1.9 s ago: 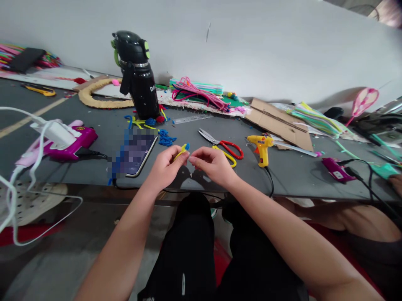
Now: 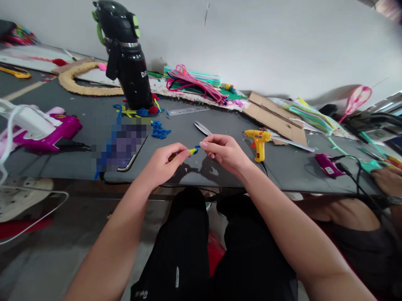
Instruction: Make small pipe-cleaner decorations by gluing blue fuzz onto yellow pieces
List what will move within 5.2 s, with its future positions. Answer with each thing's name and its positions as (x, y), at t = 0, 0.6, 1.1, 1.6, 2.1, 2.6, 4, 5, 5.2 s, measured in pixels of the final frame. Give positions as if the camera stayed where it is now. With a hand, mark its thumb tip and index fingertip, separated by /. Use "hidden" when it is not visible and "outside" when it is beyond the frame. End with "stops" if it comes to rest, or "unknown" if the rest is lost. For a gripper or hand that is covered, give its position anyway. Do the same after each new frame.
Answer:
small blue fuzz piece: (197, 147) (196, 152) (196, 154) (197, 155) hidden hidden hidden hidden hidden
left hand: (191, 153)/(190, 159) (192, 154)/(189, 162) (192, 155)/(190, 162) (193, 155)/(190, 162) (194, 156)/(190, 163) (193, 156)/(189, 163) (188, 151)/(182, 164) (190, 153)/(188, 159) (191, 155)/(189, 159)
right hand: (201, 145)/(203, 148) (199, 150)/(202, 153) (198, 152)/(201, 155) (198, 150)/(206, 152) (195, 158)/(196, 152) (195, 155)/(196, 151) (195, 147)/(192, 149) (216, 150)/(220, 152) (235, 146)/(242, 161)

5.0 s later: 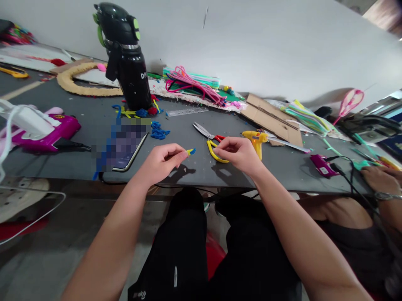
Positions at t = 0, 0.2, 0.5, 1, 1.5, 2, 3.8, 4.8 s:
yellow hot glue gun: (256, 139) (256, 139) (256, 139) (252, 145) (222, 159) (222, 159) hidden (262, 143)
right hand: (214, 151)/(217, 153) (233, 146)/(239, 162) (255, 155)/(265, 164) (239, 149)/(237, 153) (213, 169)/(216, 173) (213, 168)/(218, 173) unknown

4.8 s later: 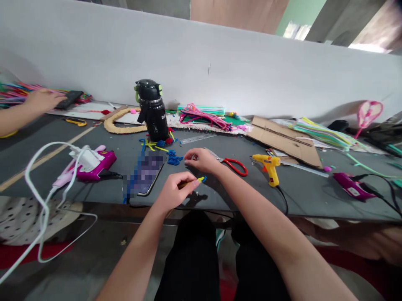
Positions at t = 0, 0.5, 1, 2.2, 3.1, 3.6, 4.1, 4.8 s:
yellow pipe cleaner with blue tip: (201, 179) (201, 178) (187, 163) (191, 171) (189, 170) (196, 168) (201, 176) (204, 186)
small blue fuzz piece: hidden hidden hidden hidden (195, 175) (207, 167) (207, 177) (208, 186)
left hand: (200, 182)/(197, 189) (198, 181)/(196, 186) (189, 168)/(189, 173) (196, 175)/(194, 182) (193, 174)/(192, 178) (195, 172)/(198, 174) (201, 179)/(200, 182) (200, 185)/(202, 188)
right hand: (187, 163)/(185, 162) (179, 164)/(178, 166) (201, 169)/(201, 167) (199, 177)/(198, 180) (194, 175)/(198, 181) (209, 170)/(211, 173) (210, 182)/(211, 181) (212, 190)/(214, 190)

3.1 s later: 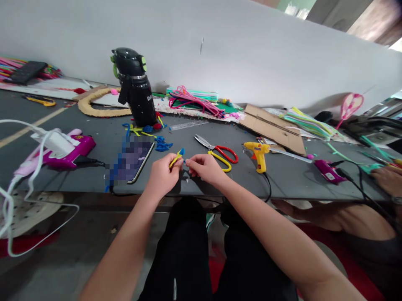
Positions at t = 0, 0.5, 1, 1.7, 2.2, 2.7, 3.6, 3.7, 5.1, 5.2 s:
yellow pipe cleaner with blue tip: (178, 156) (185, 155) (191, 163) (194, 173) (195, 173) (195, 171) (193, 168) stops
small blue fuzz piece: (185, 161) (198, 154) (197, 163) (198, 173) (198, 173) (199, 171) hidden hidden hidden hidden
left hand: (183, 161)/(182, 165) (184, 158)/(187, 161) (191, 166)/(190, 169) (190, 172)/(192, 175) (190, 172)/(193, 175) (191, 172)/(192, 174) (192, 169)/(192, 172) (191, 169)/(192, 172) (187, 169)/(193, 166) (188, 168)/(193, 166)
right hand: (183, 162)/(188, 168) (199, 157)/(201, 159) (200, 168)/(201, 168) (202, 176)/(204, 177) (201, 174)/(203, 175) (201, 170)/(205, 171) (197, 163)/(200, 167) (195, 166)/(198, 168) (196, 173)/(195, 165) (198, 172)/(195, 163)

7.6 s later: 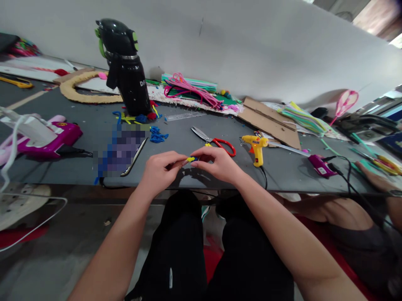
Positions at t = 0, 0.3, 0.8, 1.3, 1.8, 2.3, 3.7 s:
yellow pipe cleaner with blue tip: (190, 159) (191, 159) (190, 158) (188, 154) stops
yellow hot glue gun: (257, 146) (257, 146) (257, 146) (257, 146) (250, 143) (226, 159) (218, 162)
left hand: (186, 162)/(190, 161) (186, 162)/(190, 161) (186, 162)/(189, 161) (186, 158)/(187, 158) (185, 156)/(184, 156) stops
right hand: (192, 165)/(190, 159) (192, 165)/(190, 159) (192, 163)/(191, 159) (231, 181)/(242, 188) (245, 148)/(247, 152) (216, 170)/(219, 168) (212, 171)/(219, 171)

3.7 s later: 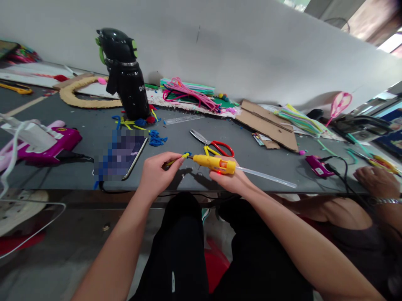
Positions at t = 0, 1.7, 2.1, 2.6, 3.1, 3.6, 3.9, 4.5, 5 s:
yellow pipe cleaner with blue tip: (186, 156) (186, 156) (186, 157) (183, 157) (182, 155) (182, 155) (179, 150) stops
yellow hot glue gun: (217, 165) (253, 148) stops
small blue fuzz piece: hidden hidden hidden hidden hidden (198, 156) (187, 159) hidden hidden
right hand: (211, 173)/(218, 174) (243, 151)/(248, 153) (251, 156)/(257, 161) (167, 142)/(165, 139) (174, 138)/(173, 139) (199, 159)/(199, 154) (188, 160)/(189, 159) (180, 158)/(182, 159) (181, 157)/(183, 161)

